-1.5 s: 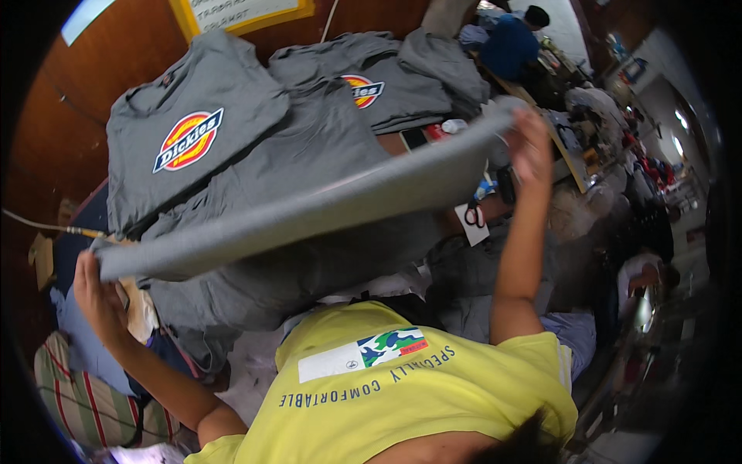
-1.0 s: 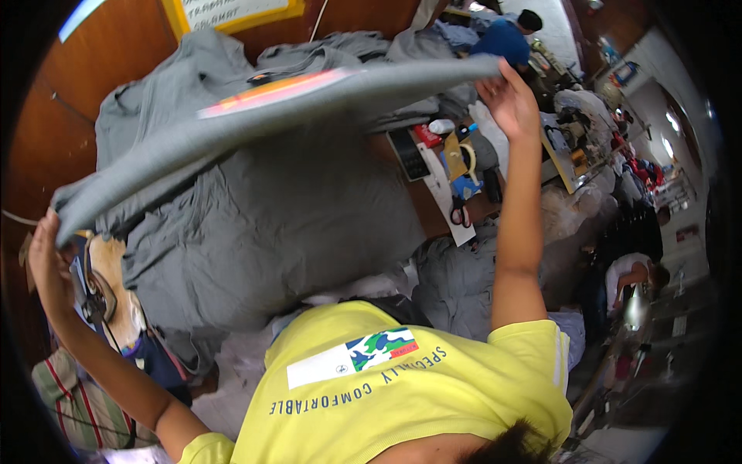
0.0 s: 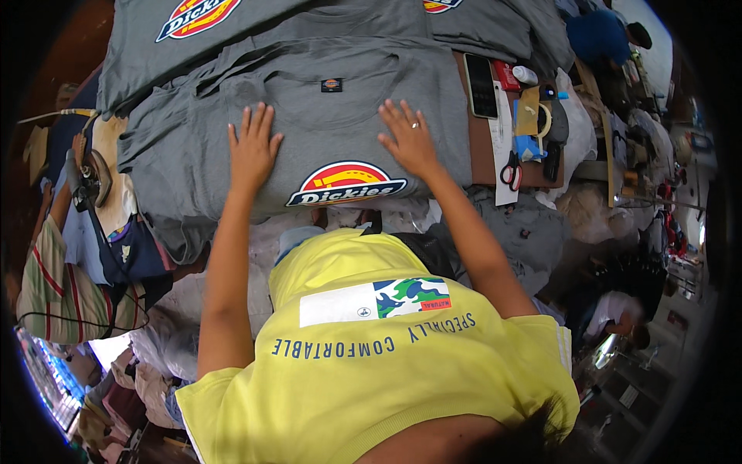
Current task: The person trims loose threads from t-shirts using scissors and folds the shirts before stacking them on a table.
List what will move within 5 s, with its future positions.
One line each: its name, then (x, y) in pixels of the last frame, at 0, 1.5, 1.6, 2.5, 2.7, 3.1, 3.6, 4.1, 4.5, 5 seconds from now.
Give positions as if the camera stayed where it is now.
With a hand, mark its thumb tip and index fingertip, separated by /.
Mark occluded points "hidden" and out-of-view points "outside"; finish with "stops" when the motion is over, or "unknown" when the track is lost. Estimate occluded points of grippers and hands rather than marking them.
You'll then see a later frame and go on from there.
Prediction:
gray Dickies t-shirt: (339, 162) (339, 162) (339, 161) (207, 142) (182, 25) outside (179, 9) (165, 28) stops
gray Dickies t-shirt: (282, 113) (282, 113) (282, 113) (282, 113) (282, 113) (282, 113) (282, 113) (330, 114) (340, 121) (370, 199)
left hand: (276, 134)/(268, 110) (219, 225)/(204, 221) (227, 228)/(214, 223) (34, 273)/(33, 232) unknown
right hand: (385, 137)/(388, 110) (464, 193)/(468, 196) (460, 197)/(464, 197) (651, 102)/(623, 66) unknown

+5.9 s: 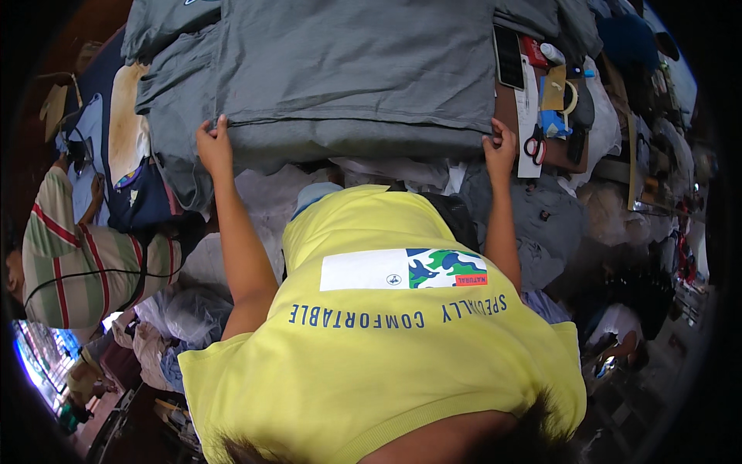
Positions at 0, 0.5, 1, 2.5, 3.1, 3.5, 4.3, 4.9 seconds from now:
gray Dickies t-shirt: (354, 58) (358, 59) (360, 51) (354, 24) stops
black-handled scissors: (537, 137) (537, 137) (537, 137) (537, 137) (537, 137) (534, 139) (431, 115) (426, 111)
left hand: (221, 118)/(211, 122) (204, 120)/(199, 129) (193, 110)/(195, 105) (387, 91)/(383, 79) (387, 102)/(385, 107) (379, 84)/(378, 83) (394, 92)/(393, 85) (390, 82)/(389, 76)
right hand: (487, 138)/(494, 120) (490, 142)/(492, 132) (497, 118)/(496, 113) (466, 100)/(471, 94) (451, 77)/(450, 64) (530, 149)/(542, 145) (422, 148)/(440, 119) (419, 144)/(436, 119)

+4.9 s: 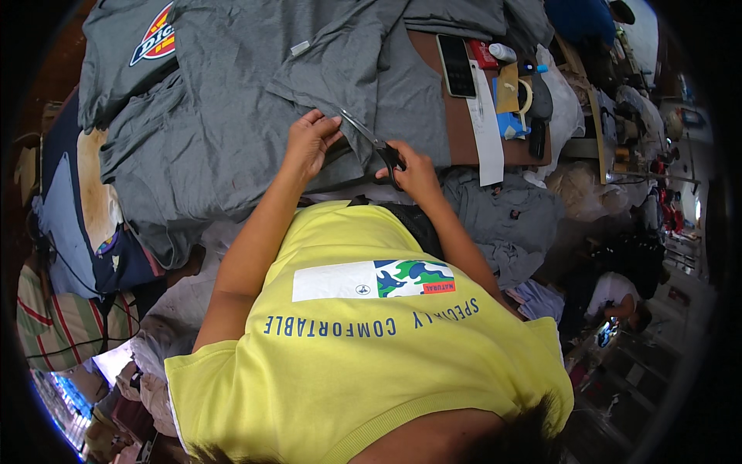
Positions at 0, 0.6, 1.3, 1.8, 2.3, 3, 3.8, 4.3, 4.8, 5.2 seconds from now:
gray Dickies t-shirt: (288, 64) (287, 62) (283, 63) (282, 59) (280, 59) (291, 79) (274, 104) (268, 102) (267, 102) (263, 90)
black-handled scissors: (377, 143) (371, 134) (364, 127) (360, 122) (354, 117) (432, 73) (349, 87) (348, 87) (321, 134) (281, 11)
left hand: (336, 119)/(335, 112) (331, 111)/(329, 107) (321, 106)/(321, 101) (325, 107)/(321, 101) (325, 107)/(321, 101) (268, 143)/(270, 129) (211, 193)/(210, 188) (209, 185)/(202, 182) (236, 205)/(235, 194) (337, 195)/(322, 187)
right hand: (376, 176)/(389, 147) (371, 169)/(384, 138) (364, 160)/(379, 130) (362, 152)/(376, 124) (358, 148)/(370, 121) (414, 78)/(431, 67) (355, 106)/(362, 83) (357, 106)/(366, 83) (349, 144)/(338, 125) (297, 16)/outside

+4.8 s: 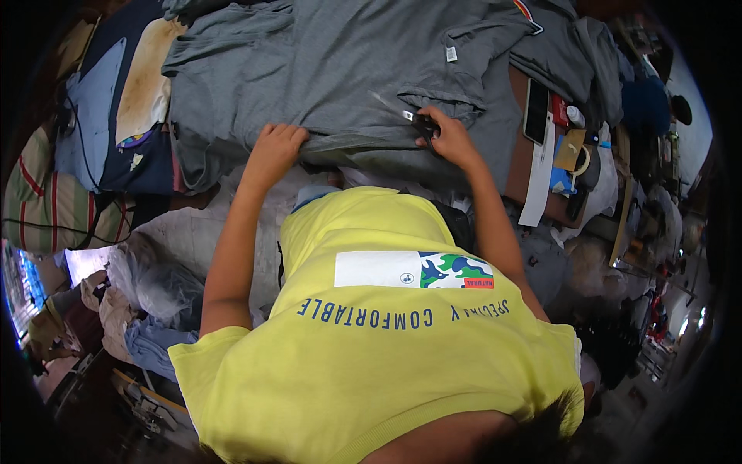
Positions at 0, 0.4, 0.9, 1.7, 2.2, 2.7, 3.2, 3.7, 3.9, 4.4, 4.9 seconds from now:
gray Dickies t-shirt: (371, 67) (387, 54) (396, 58) (396, 66) (399, 62) (396, 59) (399, 58) (396, 58) stops
black-handled scissors: (413, 118) outside (469, 128) (471, 191) (467, 184) (467, 189) (467, 173) (463, 178) (463, 171) (458, 173) (449, 166)
left hand: (297, 149)/(301, 138) (407, 178)/(394, 166) (409, 138)/(409, 144) (400, 143)/(396, 146) (413, 154)/(412, 148) (410, 144)/(406, 142) (411, 143)/(410, 137) (406, 136)/(404, 131) stops
right hand: (427, 139)/(423, 117) (448, 8)/outside (433, 128)/(448, 99) (443, 201)/(455, 177) (439, 195)/(451, 170) (436, 199)/(451, 178) (429, 193)/(450, 161) (433, 192)/(449, 170) (427, 193)/(447, 164) (427, 191)/(445, 166) (425, 182)/(441, 160)

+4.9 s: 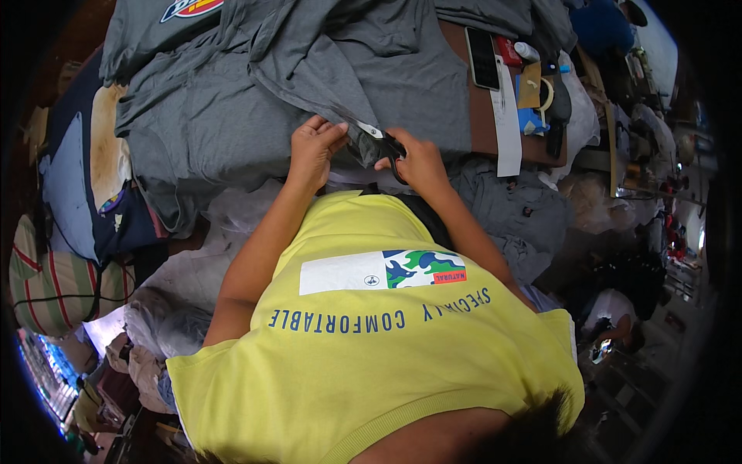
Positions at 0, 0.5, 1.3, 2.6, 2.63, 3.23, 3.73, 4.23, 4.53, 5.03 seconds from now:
gray Dickies t-shirt: (307, 52) (308, 50) (306, 48) (375, 56) (382, 55) (358, 84) (361, 90) (364, 123) (350, 101) (343, 54)
black-handled scissors: (380, 137) (369, 127) (366, 128) (516, 144) stops
left hand: (343, 123)/(340, 118) (330, 116)/(328, 110) (332, 117)/(328, 110) (393, 190)/(394, 161) (370, 167)/(366, 137) (353, 103)/(352, 80) (300, 149)/(308, 121) (273, 146)/(280, 116) (224, 163)/(227, 99) (107, 57)/(104, 13)
right hand: (381, 162)/(391, 135) (371, 162)/(385, 127) (367, 160)/(380, 128) (378, 104)/(368, 93) (381, 89)/(370, 78) (405, 94)/(392, 81) (426, 130)/(408, 116) (457, 126)/(436, 109) (497, 69)/(475, 55) outside

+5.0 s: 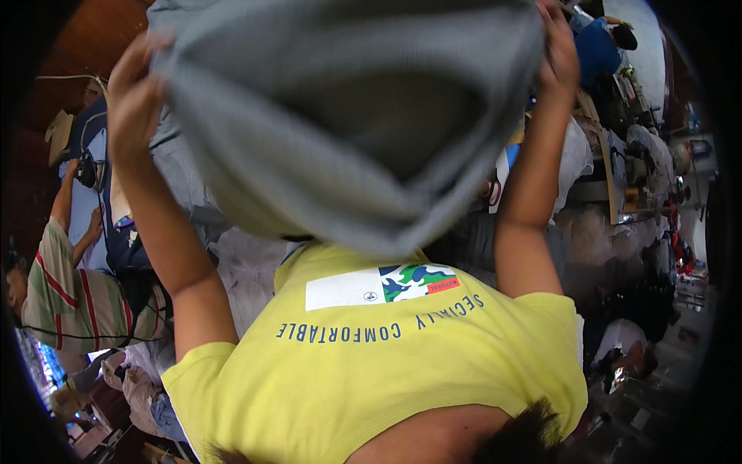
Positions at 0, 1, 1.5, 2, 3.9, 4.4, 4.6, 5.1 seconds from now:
gray Dickies t-shirt: (354, 116) (338, 105) (326, 50) (345, 115) hidden (336, 93) (334, 102) (329, 125)
left hand: (158, 92)/(155, 48) (461, 105)/(476, 86) unknown
right hand: (544, 16)/(541, 5) (461, 106)/(471, 94) (316, 147)/(315, 119) (478, 126)/(468, 124) unknown

